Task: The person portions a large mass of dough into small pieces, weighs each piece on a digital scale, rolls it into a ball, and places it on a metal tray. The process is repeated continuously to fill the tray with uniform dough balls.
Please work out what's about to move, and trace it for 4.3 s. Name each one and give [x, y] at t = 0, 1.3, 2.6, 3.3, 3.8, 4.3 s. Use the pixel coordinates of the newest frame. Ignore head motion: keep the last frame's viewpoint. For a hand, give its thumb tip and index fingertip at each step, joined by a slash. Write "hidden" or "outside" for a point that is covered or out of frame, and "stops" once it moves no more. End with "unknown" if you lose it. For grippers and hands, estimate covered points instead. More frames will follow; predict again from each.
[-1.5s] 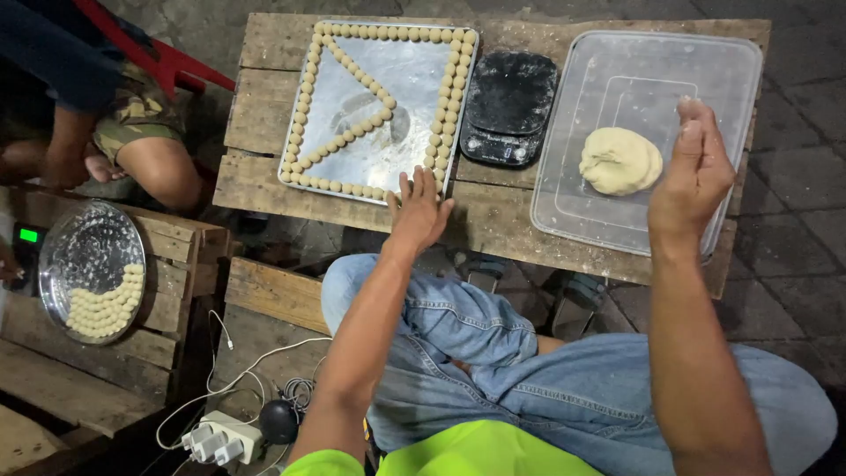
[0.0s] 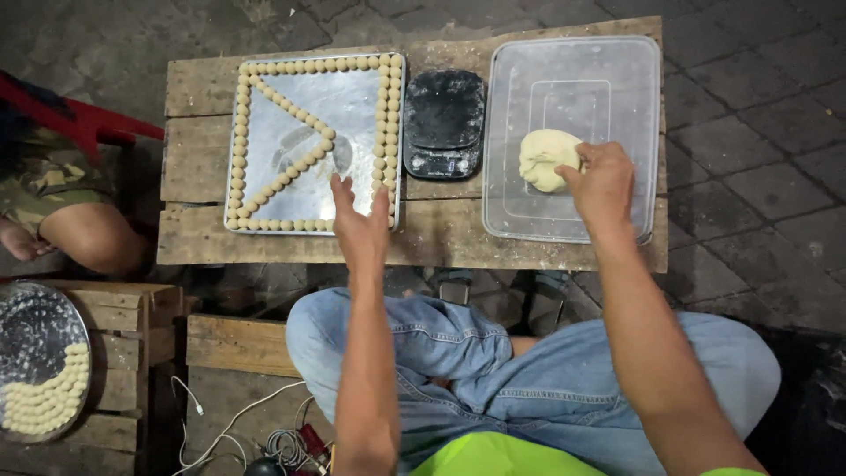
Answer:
small dough ball: hidden hidden [564, 129] [441, 110] stops
left hand: [384, 191]/[334, 177] [547, 167]/[534, 135] [568, 141]/[554, 119] [436, 115]/[427, 106] [522, 265]/[514, 261] [509, 229]/[503, 227]
right hand: [562, 171]/[580, 148] [558, 147]/[570, 133] [579, 125]/[591, 121] [578, 126]/[579, 120] [519, 203]/[521, 209] [512, 214]/[518, 218]

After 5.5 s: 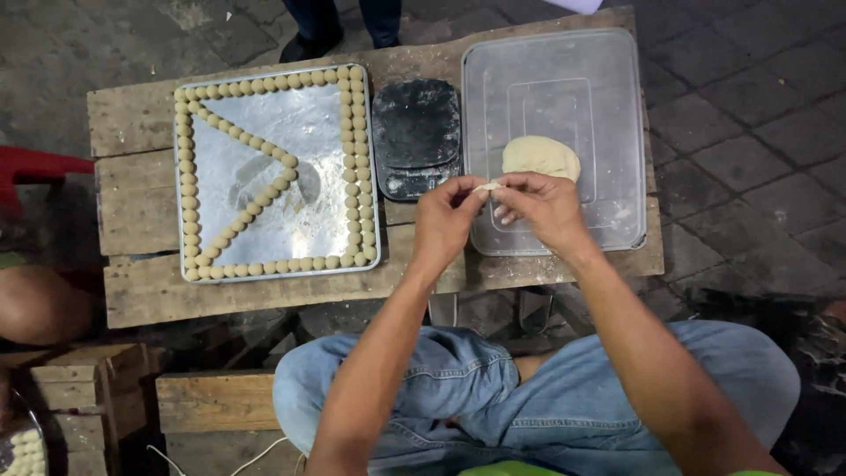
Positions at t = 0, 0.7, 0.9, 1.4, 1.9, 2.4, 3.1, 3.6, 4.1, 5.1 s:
small dough ball: [490, 186] [496, 181] [497, 183] [500, 180] [504, 179] [505, 188] hidden hidden hidden [336, 164]
left hand: [485, 192]/[485, 181] [499, 187]/[496, 183] [498, 188]/[499, 186] [493, 182]/[491, 165] [493, 178]/[498, 183] [500, 184]/[499, 192] [458, 191]/[519, 162] [522, 175]/[543, 189] [525, 209]/[563, 214] [346, 167]/[340, 156]
right hand: [497, 193]/[498, 181] [500, 189]/[502, 174] [501, 191]/[507, 176] [500, 190]/[505, 175] [502, 186]/[511, 170] [502, 197]/[509, 181] [464, 268]/[457, 194] [500, 222]/[515, 162] [560, 155]/[531, 149] [550, 174]/[554, 124]

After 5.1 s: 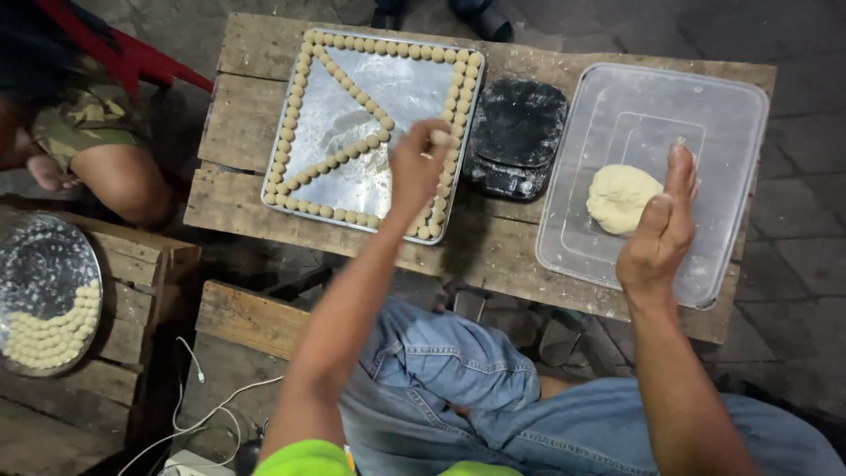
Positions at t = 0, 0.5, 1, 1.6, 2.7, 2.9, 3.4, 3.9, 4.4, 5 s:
small dough ball: [440, 136] hidden hidden hidden [396, 134] stops
small dough ball: hidden hidden hidden hidden [684, 200] [709, 193] [663, 200] [629, 198] [530, 138] [527, 134]
left hand: [450, 141]/[449, 129] [395, 134]/[393, 104] [395, 137]/[399, 128] [424, 140]/[433, 118] [632, 234]/[653, 197] [634, 236]/[650, 198] [658, 212]/[659, 192] [626, 200]/[624, 187] [531, 139]/[524, 132] [648, 205]/[661, 192]
right hand: [664, 199]/[682, 153] [663, 190]/[674, 151] [652, 189]/[661, 153] [627, 220]/[651, 195] [675, 203]/[684, 196] [701, 201]/[716, 191] [650, 212]/[660, 191] [630, 205]/[644, 193] [661, 202]/[666, 192] [663, 217]/[666, 203]

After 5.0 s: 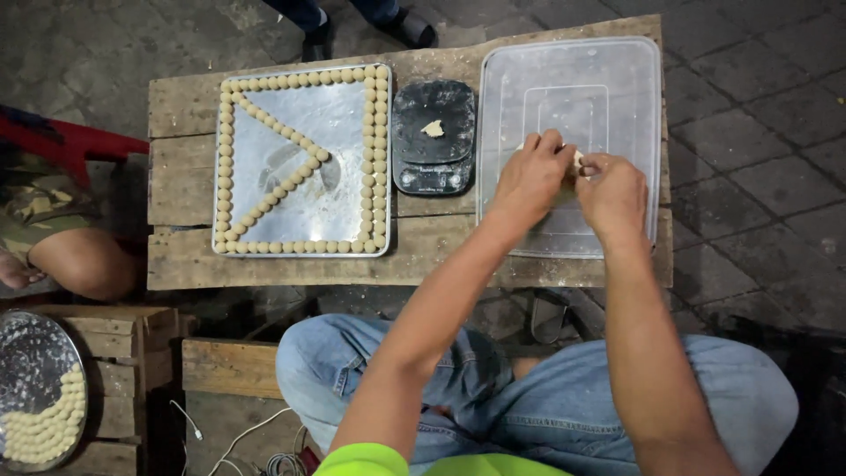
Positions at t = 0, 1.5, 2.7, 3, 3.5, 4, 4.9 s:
small dough ball: [432, 128] [432, 128] [437, 131] [482, 192] [490, 179] [491, 178] hidden
left hand: [564, 169]/[571, 154] [433, 145]/[417, 117] [438, 132]/[429, 123] [485, 197]/[483, 183] [481, 181]/[475, 167] [482, 186]/[489, 172] [433, 228]/[467, 166]
right hand: [581, 177]/[581, 163] [571, 175]/[580, 163] [540, 166]/[545, 152] [490, 187]/[495, 181] [501, 185]/[508, 170] [499, 182]/[508, 165] [552, 182]/[526, 179]

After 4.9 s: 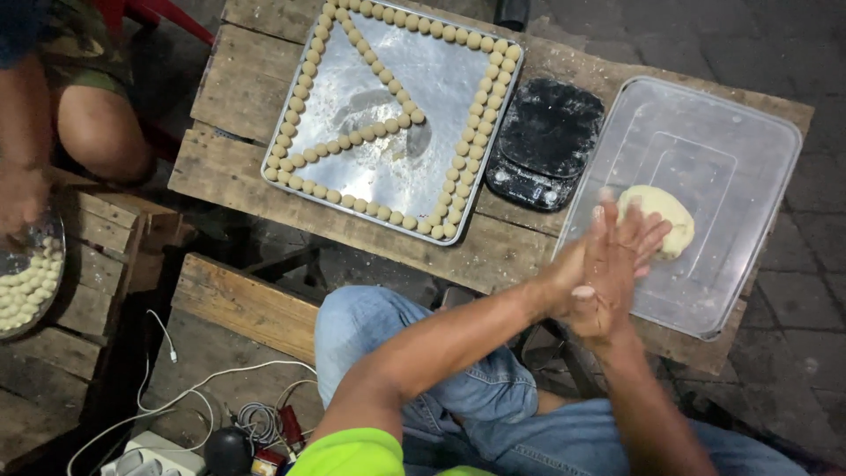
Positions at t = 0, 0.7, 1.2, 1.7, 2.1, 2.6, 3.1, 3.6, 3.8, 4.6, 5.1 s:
small dough ball: hidden hidden hidden [629, 267] [618, 266] [541, 209] [479, 162] [427, 123] stops
left hand: [592, 258]/[634, 200] [634, 282]/[644, 237] [623, 222]/[651, 242] [635, 225]/[668, 241] [612, 238]/[633, 244] [452, 111]/[453, 94] [427, 127]/[433, 115] [427, 130]/[432, 119] [425, 131]/[433, 115] [421, 133]/[431, 119] [425, 132]/[430, 103]
right hand: [660, 234]/[644, 224] [606, 271]/[648, 215] [593, 261]/[645, 214] [615, 232]/[673, 188] [685, 252]/[722, 189] [733, 225]/[732, 179] [720, 221]/[708, 181] [719, 218]/[705, 185] [724, 216]/[710, 184] [725, 209]/[732, 185] [728, 214]/[743, 195]

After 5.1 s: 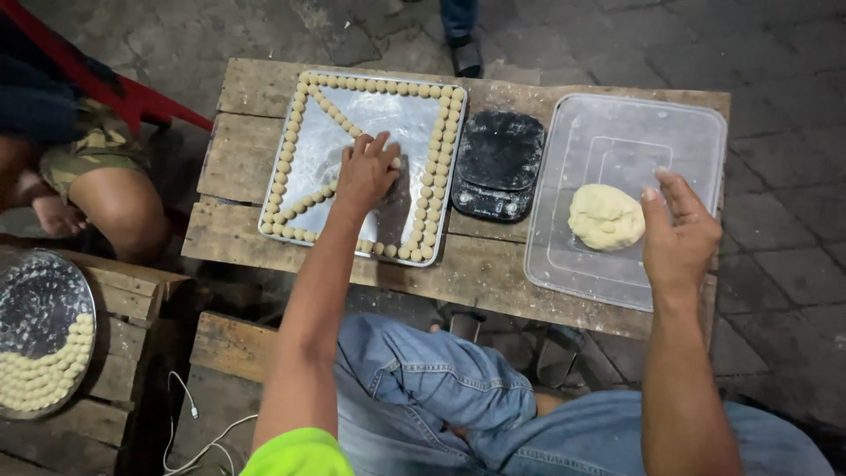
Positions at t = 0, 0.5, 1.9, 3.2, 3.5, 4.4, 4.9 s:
small dough piece: hidden hidden [626, 231] [510, 157] [504, 154] [504, 154] [523, 174]
left hand: [393, 172]/[393, 148] [553, 367]/[539, 367] [598, 250]/[630, 216] [522, 153]/[516, 149] [536, 155]/[521, 129] [523, 198]/[530, 226] [506, 178]/[497, 164]
right hand: [650, 195]/[661, 177] [662, 244]/[673, 233] [625, 237]/[635, 228] [652, 203]/[659, 191] [661, 200]/[666, 190] [520, 152]/[525, 137] [520, 175]/[527, 166]

